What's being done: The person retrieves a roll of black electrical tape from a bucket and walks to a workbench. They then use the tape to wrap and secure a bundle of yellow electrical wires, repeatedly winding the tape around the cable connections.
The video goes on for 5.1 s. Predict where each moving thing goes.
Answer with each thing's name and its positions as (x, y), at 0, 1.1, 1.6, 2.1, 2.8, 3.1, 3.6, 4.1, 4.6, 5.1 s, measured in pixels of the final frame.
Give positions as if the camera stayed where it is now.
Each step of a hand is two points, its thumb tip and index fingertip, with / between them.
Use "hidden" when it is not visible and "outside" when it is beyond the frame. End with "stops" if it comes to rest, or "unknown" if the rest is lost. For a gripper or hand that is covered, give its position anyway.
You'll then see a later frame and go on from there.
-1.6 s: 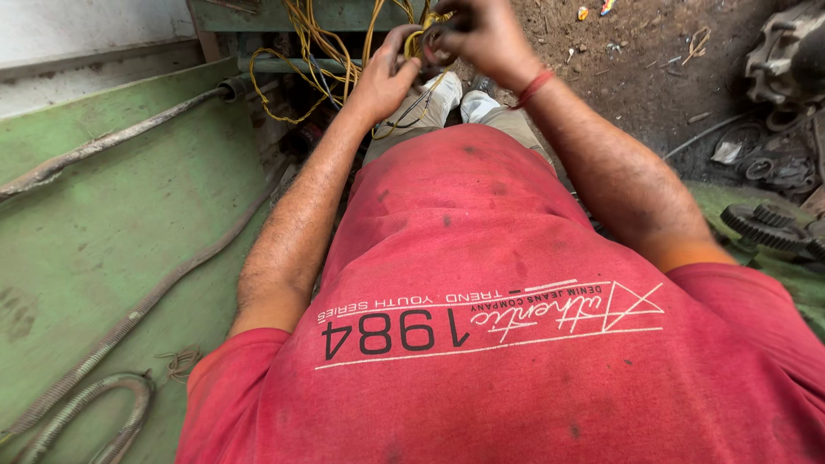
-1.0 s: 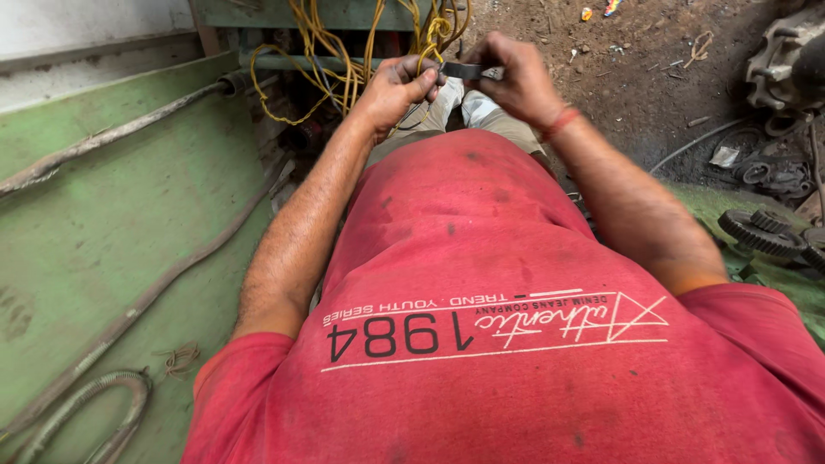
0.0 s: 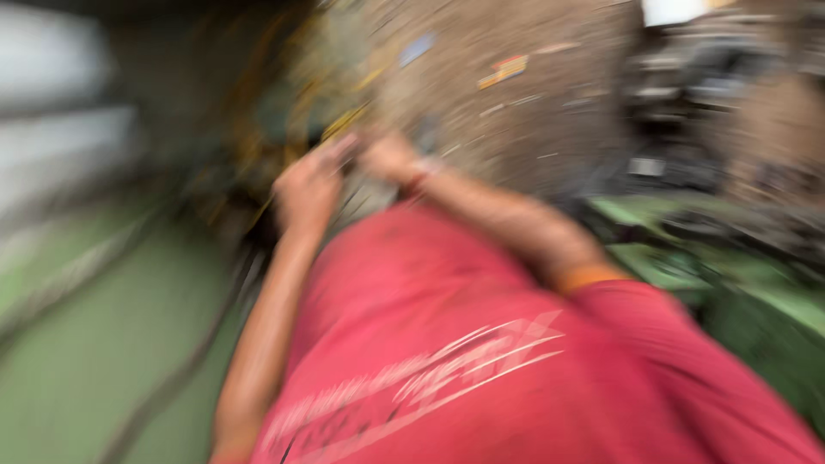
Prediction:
roll of black electrical tape: hidden (352, 146) (353, 147) (350, 150) (367, 139) (385, 135) (389, 143) (372, 150) (389, 132) (410, 143)
bundle of yellow electrical wires: (309, 110) (294, 99) (283, 107) (294, 110) (297, 128) (301, 135) (305, 136) (295, 121) (300, 134) (304, 138)
left hand: (334, 159)/(339, 144) (337, 142)/(338, 127) (343, 139)/(344, 122) (342, 141)/(340, 130) (359, 143)/(359, 129) (366, 139)/(368, 126) (371, 138)/(375, 129) (349, 128)/(358, 141) (375, 159)/(377, 164) (385, 167)/(383, 139)
right hand: (345, 155)/(337, 139) (365, 140)/(351, 144) (363, 127)/(353, 145) (356, 139)/(351, 149) (361, 148)/(384, 134) (379, 148)/(394, 141) (380, 158)/(402, 147) (378, 162)/(385, 150) (402, 125)/(402, 113) (416, 140)/(417, 126)

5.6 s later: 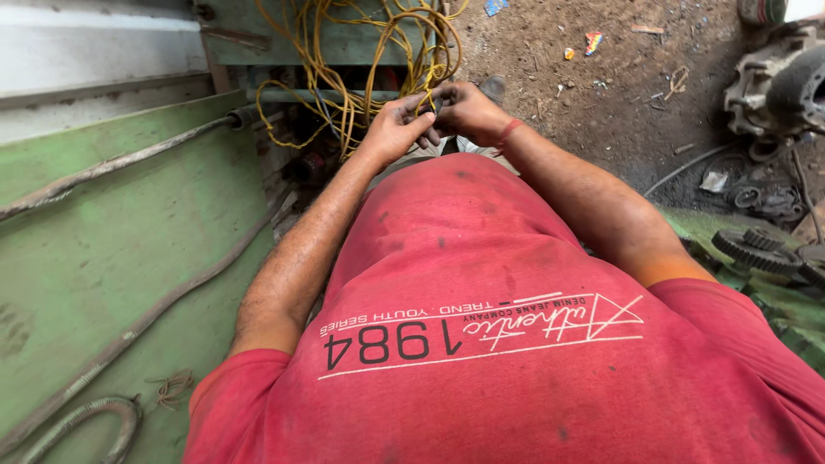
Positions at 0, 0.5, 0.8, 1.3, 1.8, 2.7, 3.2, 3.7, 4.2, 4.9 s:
roll of black electrical tape: (432, 111) (441, 118) (423, 93) (416, 87) (440, 90) (457, 79) (464, 84) (468, 111) (422, 102) (432, 119)
bundle of yellow electrical wires: (367, 67) (371, 62) (367, 62) (370, 63) (358, 57) (366, 48) (361, 56) (366, 62) stops
left hand: (432, 117)/(438, 91) (432, 115)/(435, 88) (423, 95)/(407, 70) (435, 94)/(423, 72) (428, 72)/(427, 69) (437, 65)/(438, 63) (447, 102)/(449, 105) (447, 95)/(453, 89) (439, 106)/(433, 89) (426, 93)/(436, 84)
right hand: (424, 113)/(417, 100) (437, 103)/(432, 103) (432, 89)/(432, 90) (442, 98)/(445, 89) (436, 96)/(428, 89) (452, 78)/(445, 80) (465, 95)/(463, 86) (466, 136)/(468, 121) (458, 111)/(449, 105) (448, 105)/(438, 112)

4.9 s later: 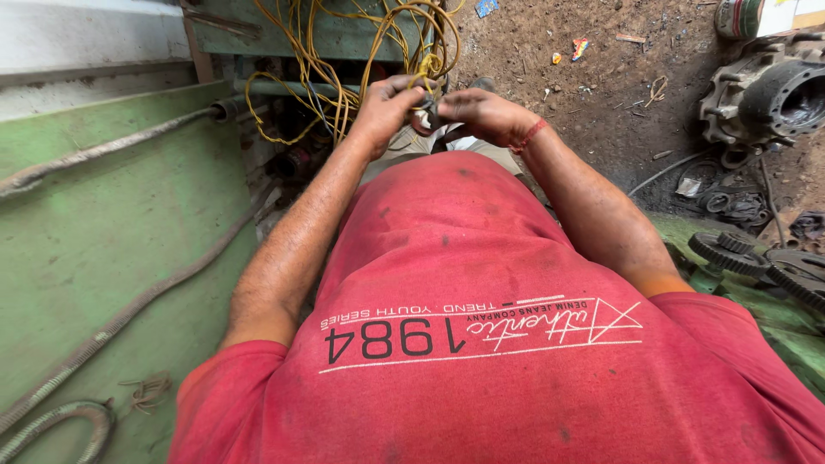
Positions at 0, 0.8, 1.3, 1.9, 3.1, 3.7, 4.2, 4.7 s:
roll of black electrical tape: (427, 117) (429, 105) (431, 86) (431, 100) (441, 98) (434, 104) (447, 86) (453, 88)
left hand: (421, 91)/(431, 82) (439, 98)/(430, 86) (441, 93)/(438, 82) (431, 80)/(422, 78) (431, 76)/(430, 74) (425, 78)/(431, 80) (433, 65)/(438, 71) (446, 97)/(444, 77)
right hand: (442, 104)/(433, 110) (444, 121)/(439, 120) (450, 92)/(448, 95) (441, 103)/(436, 104) (448, 102)/(441, 107) (444, 96)/(437, 96) (457, 78)/(449, 85) (452, 89)/(459, 70)

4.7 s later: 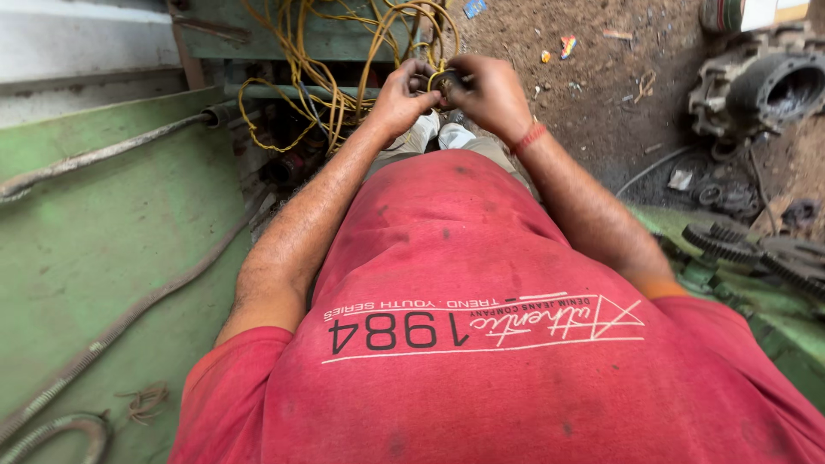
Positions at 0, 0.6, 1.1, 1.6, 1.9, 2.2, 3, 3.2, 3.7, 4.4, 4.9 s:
roll of black electrical tape: (445, 85) (471, 101) (459, 106) (435, 106) (428, 101) (436, 98) (434, 85) (431, 76) (443, 79) (431, 79) (448, 79)
bundle of yellow electrical wires: (355, 62) (351, 63) (353, 58) (357, 58) (353, 58) (358, 57) (357, 52) (357, 48) (360, 41) (353, 55) (355, 61)
left hand: (437, 95)/(435, 76) (456, 79)/(452, 83) (452, 84)/(455, 69) (437, 71)/(447, 66) (432, 71)/(441, 74) (438, 68)/(418, 90) (434, 74)/(428, 67) (433, 64)/(429, 61) (435, 68)/(437, 59) (407, 58)/(413, 63) (439, 101)/(447, 93)
right hand: (443, 87)/(450, 68) (469, 113)/(481, 100) (456, 122)/(454, 110) (440, 101)/(440, 95) (441, 101)/(433, 93) (442, 90)/(434, 78) (434, 94)/(429, 82) (437, 90)/(430, 76) (439, 90)/(435, 83) (446, 96)/(432, 86) (446, 85)/(456, 78)

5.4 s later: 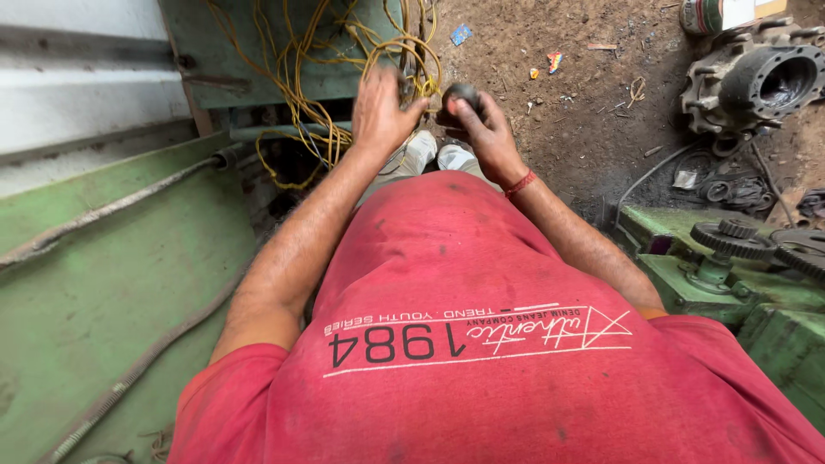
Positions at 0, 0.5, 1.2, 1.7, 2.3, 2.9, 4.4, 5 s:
roll of black electrical tape: (462, 102) (449, 81) (456, 69) (451, 91) (447, 88) (427, 108) (487, 103) (455, 112)
bundle of yellow electrical wires: (342, 84) (347, 57) (338, 48) (344, 42) (342, 43) (338, 48) (350, 64) (341, 54)
left hand: (427, 104)/(417, 84) (432, 89)/(432, 85) (438, 79)/(432, 76) (440, 83)/(431, 78) (432, 81)/(436, 79) (424, 97)/(403, 96) (384, 56)/(375, 55) (399, 89)/(389, 69)
right hand: (456, 108)/(451, 102) (452, 94)/(456, 87) (440, 92)/(456, 83) (452, 98)/(469, 85) (453, 96)/(468, 75) (414, 112)/(434, 103) (465, 102)/(478, 116) (434, 123)/(455, 131)

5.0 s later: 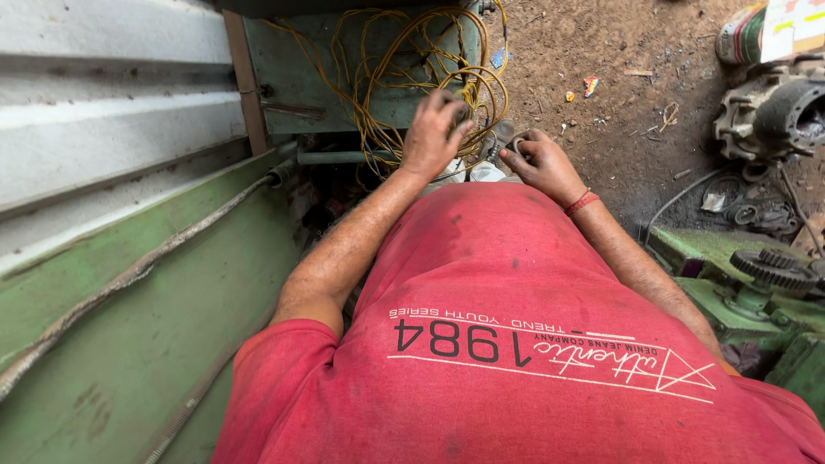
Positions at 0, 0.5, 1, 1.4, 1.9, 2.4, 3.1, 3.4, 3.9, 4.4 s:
roll of black electrical tape: (522, 146) (555, 145) (512, 125) (481, 82) (482, 99) (504, 123) (532, 132) (529, 141) (523, 141) (518, 141)
bundle of yellow electrical wires: (419, 90) (431, 100) (440, 103) (439, 105) (441, 103) (441, 103) (440, 94) (440, 98) (426, 93) (424, 96)
left hand: (473, 124)/(463, 105) (412, 56)/(413, 37) (428, 75)/(428, 68) (442, 80)/(439, 74) (438, 81)/(451, 65) (415, 82)/(436, 74) (471, 108)/(474, 101) (481, 110)/(496, 84) (494, 117)/(504, 99) (485, 112)/(488, 107)
right hand: (502, 156)/(520, 163) (535, 149)/(546, 153) (497, 130)/(500, 132) (457, 104)/(471, 80) (458, 106)/(474, 103) (476, 140)/(492, 134) (516, 120)/(528, 128) (512, 138)/(525, 144) (504, 151)/(520, 150) (502, 151)/(513, 148)

